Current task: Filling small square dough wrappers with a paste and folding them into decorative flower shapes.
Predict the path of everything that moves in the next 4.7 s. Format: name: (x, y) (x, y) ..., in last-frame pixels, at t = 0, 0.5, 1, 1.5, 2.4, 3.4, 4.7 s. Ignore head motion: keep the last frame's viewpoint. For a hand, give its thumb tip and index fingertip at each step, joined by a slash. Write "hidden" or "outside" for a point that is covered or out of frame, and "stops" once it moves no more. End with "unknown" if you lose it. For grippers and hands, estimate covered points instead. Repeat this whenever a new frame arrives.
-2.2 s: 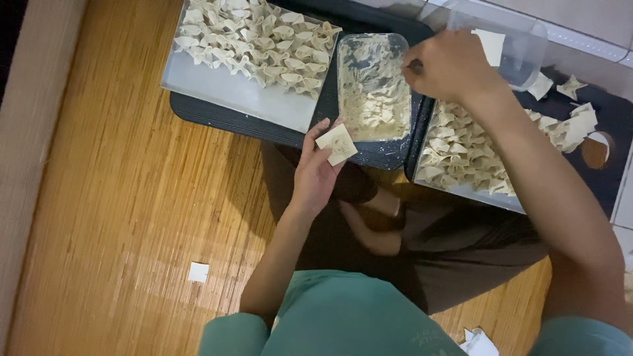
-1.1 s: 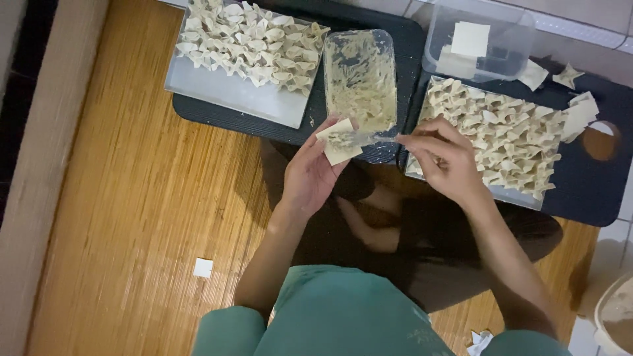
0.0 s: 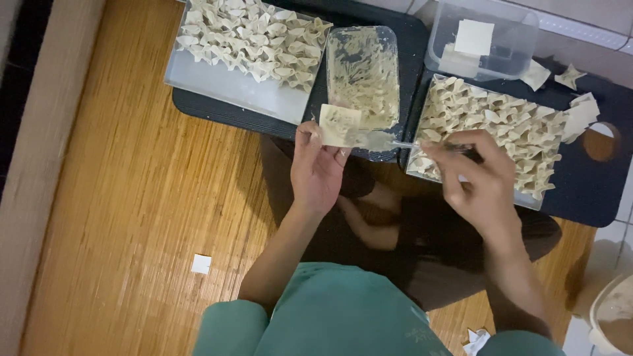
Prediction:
square dough wrapper: (339, 126) (355, 125) (347, 117) (341, 114) (339, 116) stops
metal fork: (408, 144) (439, 134) (407, 138) (420, 132) (417, 138) (426, 128) (422, 126)
left hand: (317, 137)/(317, 136) (337, 136)/(340, 123) (328, 130)/(329, 123) (321, 126)/(321, 119) stops
right hand: (438, 151)/(425, 147) (484, 139)/(456, 138) (432, 143)/(417, 149) (450, 141)/(438, 138) (447, 144)/(430, 145) (450, 136)/(443, 132) (445, 136)/(436, 132)

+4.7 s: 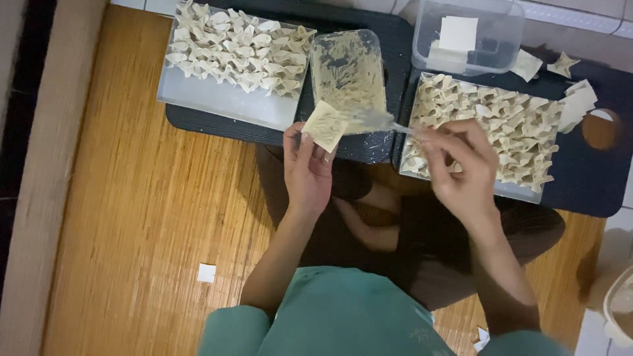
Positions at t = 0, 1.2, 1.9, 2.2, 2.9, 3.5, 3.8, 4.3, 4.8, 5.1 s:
square dough wrapper: (324, 126) (318, 131) (356, 147) (358, 159) (367, 173) (376, 175) (378, 176) (391, 176) (406, 195) (406, 199)
metal fork: (404, 129) (377, 107) (395, 108) stops
left hand: (304, 135)/(303, 128) (306, 148)/(296, 122) (365, 177)/(333, 155) (370, 182)/(329, 153) (377, 189)/(343, 151) (383, 181)/(360, 150) (386, 186)/(368, 155) (396, 180)/(385, 162) (409, 191)/(413, 179) (407, 197)/(419, 180)
right hand: (429, 136)/(419, 133) (393, 113)/(386, 102) (379, 158)/(377, 142) (381, 166)/(380, 151) (386, 175)/(387, 157) (395, 171)/(393, 162) (396, 165)/(394, 164) (411, 174)/(401, 168) (406, 202)/(412, 188) (398, 203)/(408, 195)

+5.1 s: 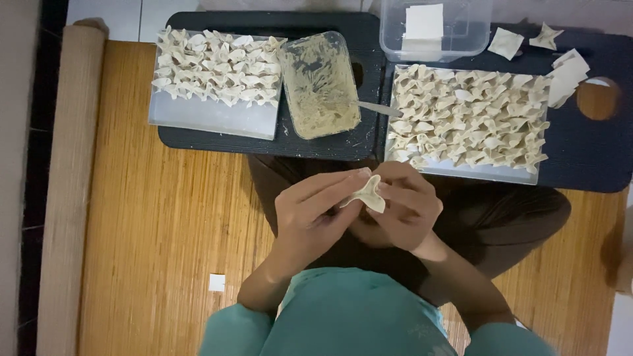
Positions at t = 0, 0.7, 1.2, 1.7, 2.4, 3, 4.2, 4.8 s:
square dough wrapper: (367, 194) (375, 168) (375, 170) (375, 172) (376, 176) (335, 164) (298, 165) (307, 165)
metal fork: (361, 104) (361, 104) (361, 104) (361, 104) (361, 104) (361, 104) (381, 154) (378, 162)
left hand: (365, 192)/(370, 174) (366, 177)/(370, 163) (373, 178)/(369, 165) (373, 179)/(368, 169) (374, 180)/(368, 173) (339, 170)/(331, 169) (301, 170)/(288, 169) (308, 170)/(298, 170)
right hand: (366, 198)/(372, 190) (379, 168)/(375, 157) (375, 169)/(377, 155) (376, 169)/(373, 156) (371, 172)/(374, 160) (365, 148)/(361, 131) (421, 159)/(407, 152) (415, 165)/(400, 158)

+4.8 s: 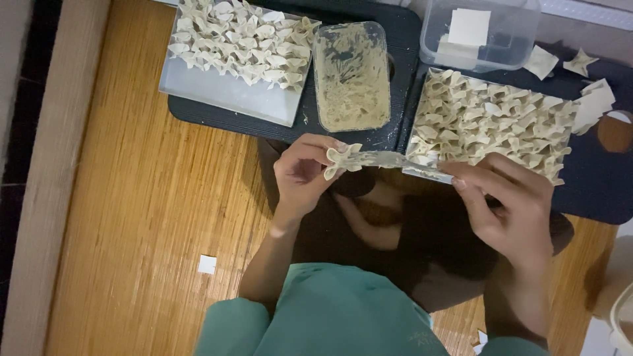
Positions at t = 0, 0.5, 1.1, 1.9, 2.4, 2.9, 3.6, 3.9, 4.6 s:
square dough wrapper: (341, 160) (343, 158) (338, 153) (314, 137) (322, 142) (330, 158) (327, 153) (335, 149) (362, 169)
metal fork: (417, 167) (408, 162) (402, 164) (432, 129) (463, 127) (403, 166) (412, 125) (394, 120) (405, 121)
left hand: (341, 165)/(332, 164) (342, 162)/(335, 163) (340, 155)/(332, 155) (316, 143)/(304, 138) (321, 149)/(315, 139) (324, 162)/(325, 152) (329, 162)/(315, 151) (331, 167)/(312, 148) (356, 175)/(328, 162)
right hand: (459, 176)/(442, 166) (442, 170)/(427, 168) (426, 172)/(416, 172) (452, 140)/(444, 131) (482, 142)/(479, 128) (443, 170)/(430, 162) (443, 140)/(430, 129) (402, 126)/(400, 110) (365, 170)/(368, 159)

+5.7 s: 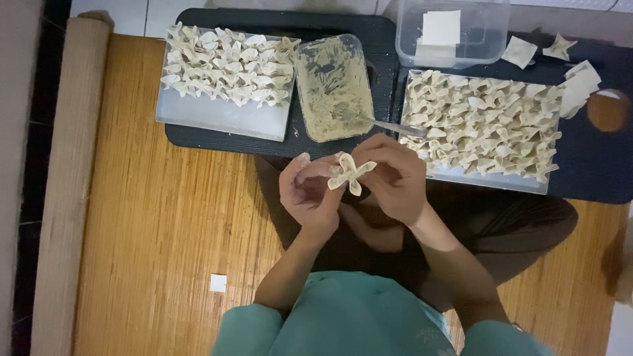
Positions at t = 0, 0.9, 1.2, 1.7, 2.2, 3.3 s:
square dough wrapper: (350, 174) (335, 163) (331, 160) (322, 154) (319, 155) (333, 176)
metal fork: (380, 124) (376, 123) (380, 124) (392, 169) (403, 164) (418, 175)
left hand: (343, 177)/(301, 154) (331, 170)/(279, 144) (328, 167)/(270, 145) (315, 158)/(263, 135) (312, 158)/(265, 135) (325, 175)/(303, 134)
right hand: (354, 167)/(347, 167) (394, 132)/(389, 125) (387, 133)/(393, 132) (421, 175)/(417, 177) (431, 169)/(426, 172) (466, 177)/(464, 167)

